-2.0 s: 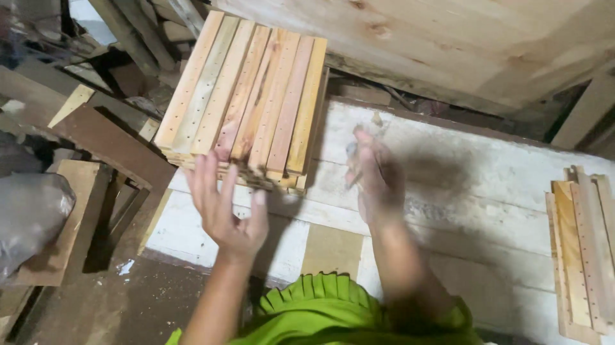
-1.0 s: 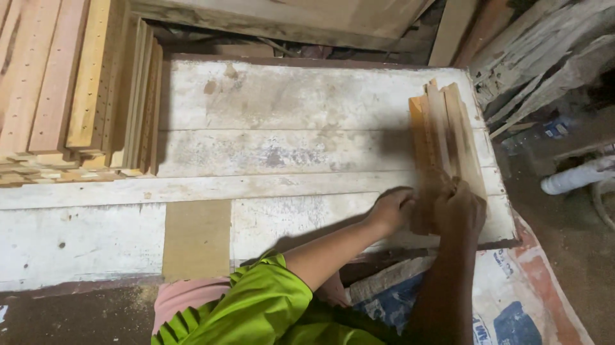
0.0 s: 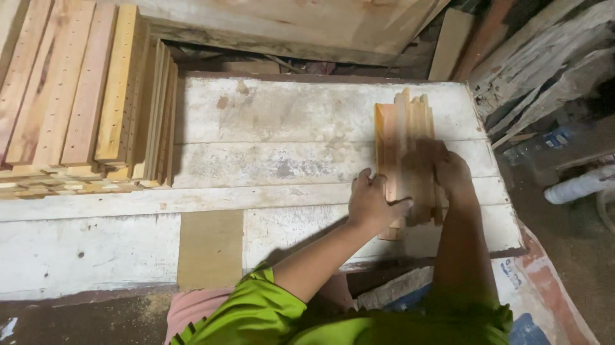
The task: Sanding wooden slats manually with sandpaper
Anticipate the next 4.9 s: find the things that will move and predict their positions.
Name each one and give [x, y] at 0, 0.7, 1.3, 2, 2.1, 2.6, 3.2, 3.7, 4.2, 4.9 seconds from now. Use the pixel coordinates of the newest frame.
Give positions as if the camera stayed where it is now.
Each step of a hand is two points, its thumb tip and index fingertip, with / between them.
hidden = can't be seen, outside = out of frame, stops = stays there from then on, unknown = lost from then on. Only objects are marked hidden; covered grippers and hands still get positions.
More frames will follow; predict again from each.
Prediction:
folded piece of sandpaper: [423, 157] [467, 162] [291, 164] [291, 151] [235, 184] [249, 179] [171, 230] [269, 159] [276, 162] [166, 241]
pale tan drilled wooden slat: hidden [379, 141] [238, 198] [237, 198] [238, 197] [240, 200] [238, 195] [234, 197] [233, 209] [241, 206]
left hand: [410, 200]/[383, 177] [362, 188]/[361, 192] [198, 229]/[189, 212] [210, 240]/[200, 215] [205, 239]/[197, 216] [205, 246]/[194, 219] [188, 241]/[188, 249] [197, 235]/[199, 229] [199, 249]/[198, 227] [197, 253]/[205, 261]
right hand: [440, 162]/[440, 158] [471, 169]/[476, 151] [303, 181]/[293, 154] [307, 173]/[285, 141] [280, 220]/[226, 175] [286, 210]/[239, 173] [219, 247]/[156, 226] [299, 186]/[261, 153] [300, 181]/[265, 156] [198, 248]/[177, 238]

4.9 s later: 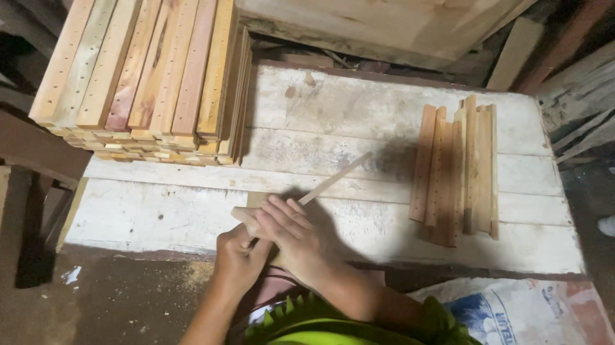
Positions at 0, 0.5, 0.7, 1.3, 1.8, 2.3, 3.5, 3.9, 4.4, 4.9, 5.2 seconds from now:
folded piece of sandpaper: [247, 218] [357, 157] [358, 158] [289, 205] [268, 212] [283, 199] [346, 152] [290, 190] [295, 185] [372, 141] [317, 145]
pale tan drilled wooden slat: [312, 195] [321, 204] [319, 202] [312, 201] [307, 195] [306, 194] [299, 190] [309, 193] [310, 194] [310, 186] [281, 141]
left hand: [269, 233]/[275, 242] [287, 245]/[278, 215] [290, 244]/[281, 215] [272, 242]/[268, 218] [273, 236]/[267, 213] [269, 236]/[259, 209] [265, 225]/[260, 211] [269, 230]/[271, 210] [268, 233]/[267, 215] [269, 229]/[267, 212] [237, 218]/[234, 202]
right hand: [272, 229]/[259, 216] [372, 174]/[351, 151] [375, 183]/[352, 148] [330, 221]/[286, 206] [302, 224]/[260, 209] [325, 219]/[276, 196] [363, 170]/[337, 143] [328, 215]/[277, 190] [324, 197]/[287, 182] [376, 143]/[360, 138] [307, 129]/[316, 114]

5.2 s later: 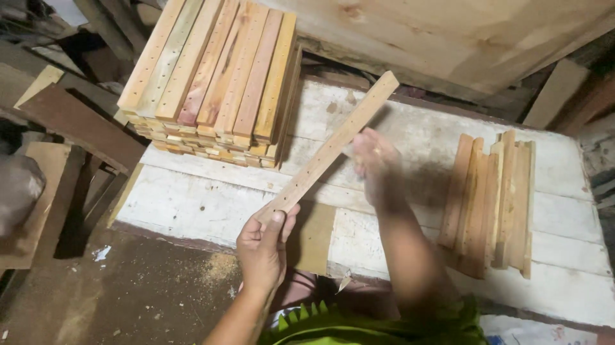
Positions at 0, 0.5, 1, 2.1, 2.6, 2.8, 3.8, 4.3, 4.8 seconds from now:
folded piece of sandpaper: [360, 158] [232, 39] [222, 47] [503, 229] [459, 217] [439, 187] [381, 179] [401, 172] [403, 168]
pale tan drilled wooden slat: [329, 150] [214, 45] [207, 51] [212, 64] stops
reddish drilled wooden slat: [455, 191] [455, 191] [455, 191] [459, 185] [407, 189] [376, 195] [364, 203] [357, 202] [353, 198]
left hand: [280, 217]/[277, 202] [202, 116]/[183, 95] [195, 103]/[184, 96] [458, 243]/[449, 215] [379, 211]/[373, 188] [349, 221]/[339, 196] [339, 232]/[326, 212] [334, 228]/[322, 207] [327, 224]/[316, 205]
right hand: [356, 142]/[362, 129] [229, 26]/[236, 24] [222, 38]/[229, 27] [530, 212]/[516, 205] [467, 218]/[483, 203] [438, 200]/[457, 181] [393, 207]/[376, 171] [393, 202]/[380, 170] [413, 187]/[402, 160]

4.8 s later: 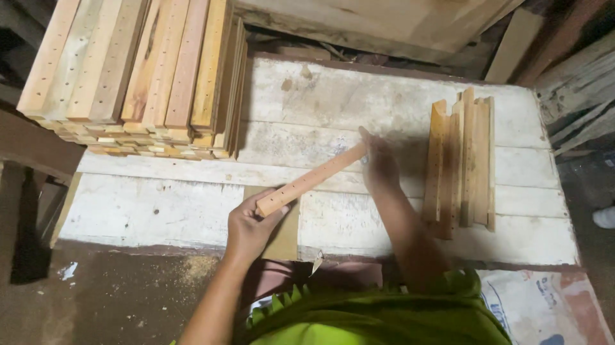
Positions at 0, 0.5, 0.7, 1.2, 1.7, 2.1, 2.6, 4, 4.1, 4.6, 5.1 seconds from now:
folded piece of sandpaper: [366, 140] [350, 132] [291, 164] [336, 145] [368, 136] [353, 139] [357, 138] [290, 175] [252, 203] [252, 201] [254, 198]
left hand: [287, 209]/[275, 191] [290, 212]/[276, 191] [284, 211]/[271, 189] [287, 211]/[274, 189] [286, 209]/[276, 190] [286, 209]/[274, 190] [285, 216]/[275, 195] [278, 208]/[280, 202] [275, 217]/[282, 217] [275, 226]/[278, 228] [286, 219]/[286, 219]
right hand: [377, 158]/[365, 132] [363, 150]/[345, 124] [318, 191]/[291, 159] [344, 160]/[330, 138] [359, 161]/[362, 124] [356, 159]/[349, 136] [366, 158]/[356, 136] [303, 195]/[286, 169] [282, 221]/[263, 204] [273, 220]/[261, 203] [273, 219]/[265, 200]

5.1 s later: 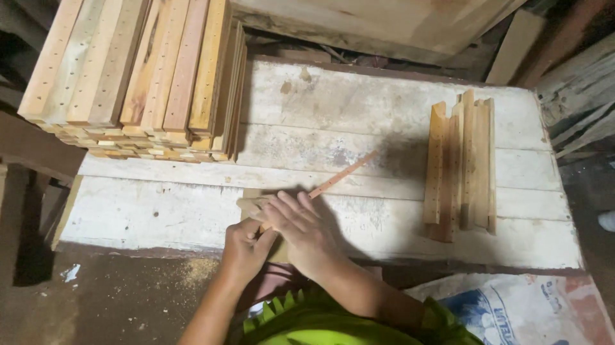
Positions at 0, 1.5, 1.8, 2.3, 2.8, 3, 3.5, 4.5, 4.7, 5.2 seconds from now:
folded piece of sandpaper: [253, 207] [351, 158] [264, 204] [251, 208] [256, 202] [316, 169] [290, 183] [363, 155] [283, 196] [315, 179]
left hand: [284, 228]/[284, 228] [287, 238]/[273, 214] [284, 237]/[278, 218] [277, 233]/[271, 226] [281, 227]/[276, 218] [284, 230]/[274, 209] [279, 230]/[267, 207] [291, 232]/[289, 218] [286, 228]/[285, 217] [279, 231]/[279, 215]
right hand: [272, 228]/[263, 210] [360, 180]/[355, 154] [292, 227]/[270, 205] [281, 234]/[261, 209] [276, 228]/[262, 205] [329, 192]/[314, 166] [313, 208]/[286, 180] [377, 171]/[360, 149] [306, 213]/[281, 193] [335, 195]/[301, 176]

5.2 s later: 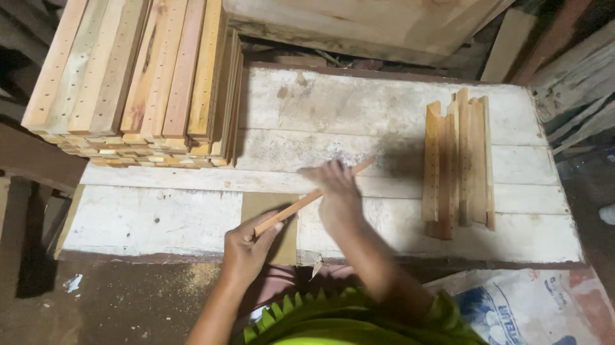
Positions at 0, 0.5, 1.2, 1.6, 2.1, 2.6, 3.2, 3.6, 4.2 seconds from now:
folded piece of sandpaper: [312, 174] [356, 159] [355, 155] [276, 202] [388, 153] [197, 82] [156, 61] [219, 152] [441, 197]
reddish drilled wooden slat: [314, 196] [315, 203] [311, 200] [312, 193] [298, 178] [171, 70] [134, 44] [135, 59] [135, 59]
left hand: [278, 227]/[278, 211] [287, 238]/[285, 220] [284, 238]/[276, 216] [283, 230]/[276, 208] [280, 222]/[265, 206] [179, 145]/[144, 138] [135, 99]/[111, 86] [228, 161]/[196, 129] [410, 213]/[402, 194]
right hand: [333, 190]/[299, 172] [380, 184]/[347, 152] [377, 183]/[348, 149] [319, 217]/[284, 199] [381, 146]/[383, 149] [180, 63]/[197, 48] [152, 50]/[158, 37] [217, 128]/[208, 121] [450, 186]/[443, 189]

